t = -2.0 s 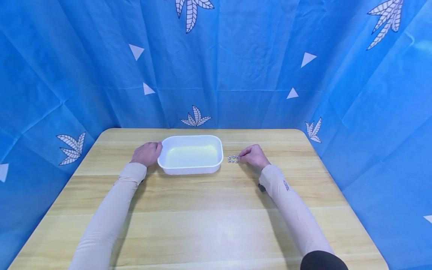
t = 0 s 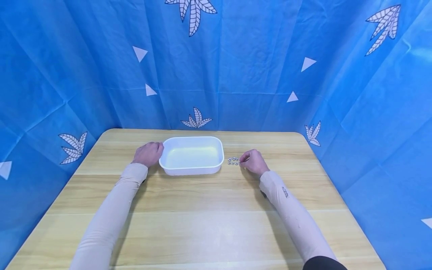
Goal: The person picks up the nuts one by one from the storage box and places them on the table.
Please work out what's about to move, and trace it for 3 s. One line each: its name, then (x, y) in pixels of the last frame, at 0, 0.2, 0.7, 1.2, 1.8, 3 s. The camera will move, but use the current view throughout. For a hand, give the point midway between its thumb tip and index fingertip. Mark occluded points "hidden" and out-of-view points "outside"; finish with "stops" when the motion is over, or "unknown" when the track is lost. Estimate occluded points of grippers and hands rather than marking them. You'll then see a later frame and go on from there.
left hand: (158, 147) (157, 147) (151, 144) (162, 154) (175, 165) unknown
right hand: (238, 164) (238, 165) (240, 161) (247, 161) (255, 169) unknown

